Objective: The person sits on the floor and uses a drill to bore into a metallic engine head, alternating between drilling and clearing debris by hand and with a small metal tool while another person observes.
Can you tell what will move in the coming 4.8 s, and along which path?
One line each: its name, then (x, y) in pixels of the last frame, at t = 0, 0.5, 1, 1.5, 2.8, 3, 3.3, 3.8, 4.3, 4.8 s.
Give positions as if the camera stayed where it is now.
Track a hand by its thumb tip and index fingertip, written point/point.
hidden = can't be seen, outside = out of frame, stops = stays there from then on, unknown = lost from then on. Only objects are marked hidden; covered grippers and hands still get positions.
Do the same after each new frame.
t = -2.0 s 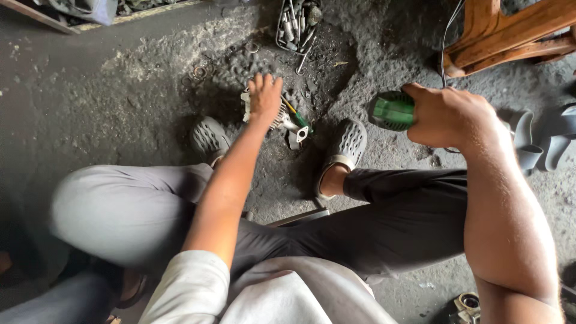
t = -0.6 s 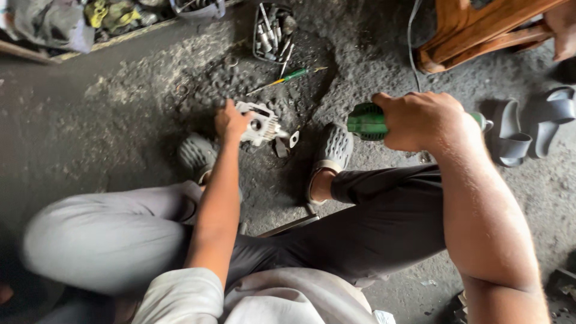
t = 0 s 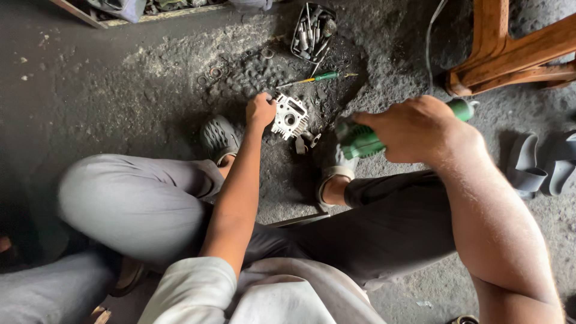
green electric drill: (364, 140) (343, 139) (378, 130) (333, 126) (335, 107) (334, 107) (331, 108) (313, 181) (295, 178) (296, 177)
silver finned engine head: (289, 117) (290, 118) (294, 110) stops
ball-shaped grinding bit: hidden hidden hidden hidden (285, 91) (285, 89) (288, 94) (299, 121) (296, 115) (296, 113)
left hand: (274, 101)/(270, 100) (286, 108)/(262, 98) (286, 89)/(275, 87) (268, 91)/(263, 98) (308, 92)/(311, 98) (307, 89)/(314, 93) (309, 96)/(313, 95) (310, 137)/(309, 142) (301, 142)/(296, 147) (302, 140)/(298, 145)
right hand: (404, 145)/(353, 118) (385, 142)/(338, 126) (414, 137)/(373, 119) (363, 125)/(326, 118) (344, 104)/(311, 104) (360, 88)/(319, 96) (359, 97)/(324, 92) (331, 199)/(321, 168) (306, 204)/(302, 171) (302, 204)/(302, 170)

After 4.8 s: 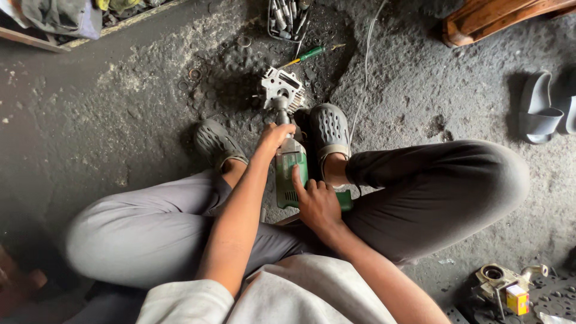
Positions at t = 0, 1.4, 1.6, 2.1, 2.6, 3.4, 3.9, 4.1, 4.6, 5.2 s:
green electric drill: (291, 171) (286, 168) (290, 171) (286, 168) (296, 167) (294, 157) (291, 150) (288, 151) stops
ball-shaped grinding bit: (280, 103) (274, 98) (281, 104) (272, 98) (289, 100) (293, 87) (287, 76) (276, 76) (277, 79) (273, 82)
left hand: (291, 130)/(288, 135) (284, 126)/(280, 131) (291, 131)/(286, 135) (285, 127)/(284, 132) (299, 127)/(296, 132) (299, 116)/(295, 122) (294, 108)/(288, 115) (286, 106)/(281, 114) stops
right hand: (302, 200)/(295, 166) (305, 198)/(292, 163) (304, 200)/(294, 165) (306, 195)/(292, 164) (308, 196)/(300, 163) (308, 186)/(299, 150) (305, 180)/(298, 145) stops

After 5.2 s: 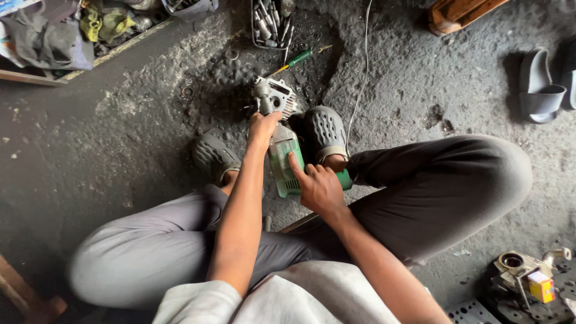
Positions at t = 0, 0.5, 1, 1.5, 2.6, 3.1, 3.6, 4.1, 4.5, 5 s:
green electric drill: (286, 160) (286, 160) (289, 167) (291, 167) (290, 163) (297, 155) (289, 138) (294, 142) (287, 144) (293, 143)
ball-shaped grinding bit: (262, 90) (263, 90) (265, 98) (271, 101) (268, 97) (285, 89) (280, 65) (286, 75) (268, 73) (283, 73)
left hand: (278, 116)/(274, 121) (279, 114)/(274, 120) (281, 123)/(277, 129) (285, 125)/(280, 131) (283, 122)/(277, 128) (297, 115)/(292, 121) (291, 100)/(287, 104) (296, 107)/(290, 110) (282, 103)/(276, 106) (291, 104)/(285, 107)
right hand: (307, 186)/(291, 152) (308, 185)/(291, 152) (310, 191)/(291, 158) (311, 195)/(294, 160) (310, 190)/(292, 156) (313, 185)/(300, 146) (303, 172)/(293, 127) (307, 172)/(300, 131) (308, 178)/(295, 134) (308, 176)/(300, 133)

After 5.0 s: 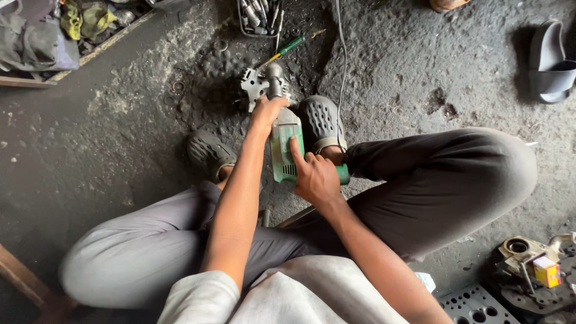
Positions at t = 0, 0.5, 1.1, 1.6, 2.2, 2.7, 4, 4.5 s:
green electric drill: (287, 145) (294, 151) (285, 165) (283, 175) (280, 176) (283, 179) (276, 168) (307, 123)
ball-shaped grinding bit: (275, 71) (290, 85) (275, 94) (264, 107) (258, 108) (260, 112) (243, 103) (255, 86)
left hand: (285, 103)/(279, 104) (298, 115)/(292, 117) (285, 123)/(278, 127) (279, 132)/(268, 134) (275, 133)/(267, 134) (277, 137)/(273, 139) (264, 124)/(255, 126) (284, 92)/(290, 96)
right hand: (302, 179)/(293, 136) (306, 185)/(303, 143) (303, 199)/(293, 160) (303, 206)/(290, 168) (301, 206)/(286, 170) (304, 211)/(287, 173) (302, 196)/(279, 157) (325, 139)/(297, 101)

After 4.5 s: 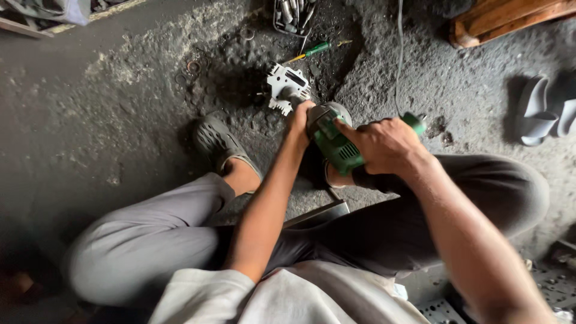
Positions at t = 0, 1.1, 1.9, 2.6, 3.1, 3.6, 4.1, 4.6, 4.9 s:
green electric drill: (335, 140) (350, 114) (345, 116) (348, 182) (350, 183) (345, 185) (390, 123) (395, 103) (367, 112)
ball-shaped grinding bit: (289, 94) (281, 82) (293, 81) (349, 153) (365, 158) (360, 164) (443, 110) (427, 64) (423, 93)
left hand: (310, 102)/(315, 107) (318, 94)/(320, 96) (314, 92)/(316, 96) (337, 128)/(338, 135) (347, 134)/(343, 137) (344, 134)/(337, 139) (208, 96)/(215, 65) (211, 135)/(189, 92) (229, 81)/(206, 62)
right hand: (361, 163)/(339, 121) (373, 119)/(337, 124) (372, 116)/(331, 118) (398, 228)/(347, 203) (394, 237)/(351, 210) (389, 246)/(361, 210) (389, 160)/(399, 132) (373, 144)/(377, 124) (368, 135)/(373, 103)

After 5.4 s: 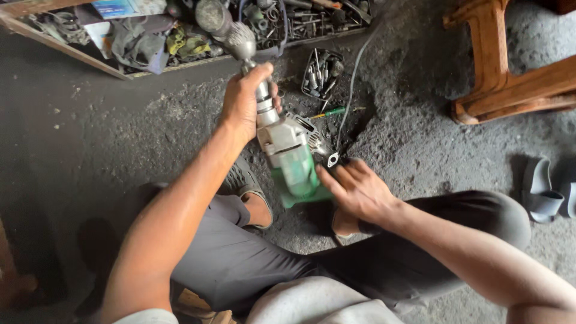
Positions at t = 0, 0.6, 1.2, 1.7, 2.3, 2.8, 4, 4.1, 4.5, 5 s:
green electric drill: (292, 162) (307, 165) (341, 175) (369, 171) (367, 168) (364, 165) (364, 158) (363, 158) (365, 156) (368, 151)
ball-shaped grinding bit: (240, 41) (263, 35) (284, 97) (318, 115) (352, 92) stops
small tray of metal bits: (322, 74) (322, 74) (322, 74) (322, 74) (316, 74) (309, 85) stops
left hand: (270, 67)/(270, 75) (308, 87)/(298, 88) (306, 108)/(304, 113) (326, 119)/(328, 123) (310, 102)/(311, 99) (318, 112)/(317, 112) (320, 100)/(316, 102) (315, 96)/(312, 96) (313, 95)/(310, 92) (306, 75)/(304, 75)
right hand: (339, 193)/(318, 166) (337, 190)/(333, 146) (394, 203)/(360, 158) (397, 207)/(375, 169) (386, 198)/(374, 168) (382, 194)/(372, 167) (378, 186)/(370, 158) (384, 197)/(369, 164) (382, 191)/(370, 159) (384, 186)/(372, 154)

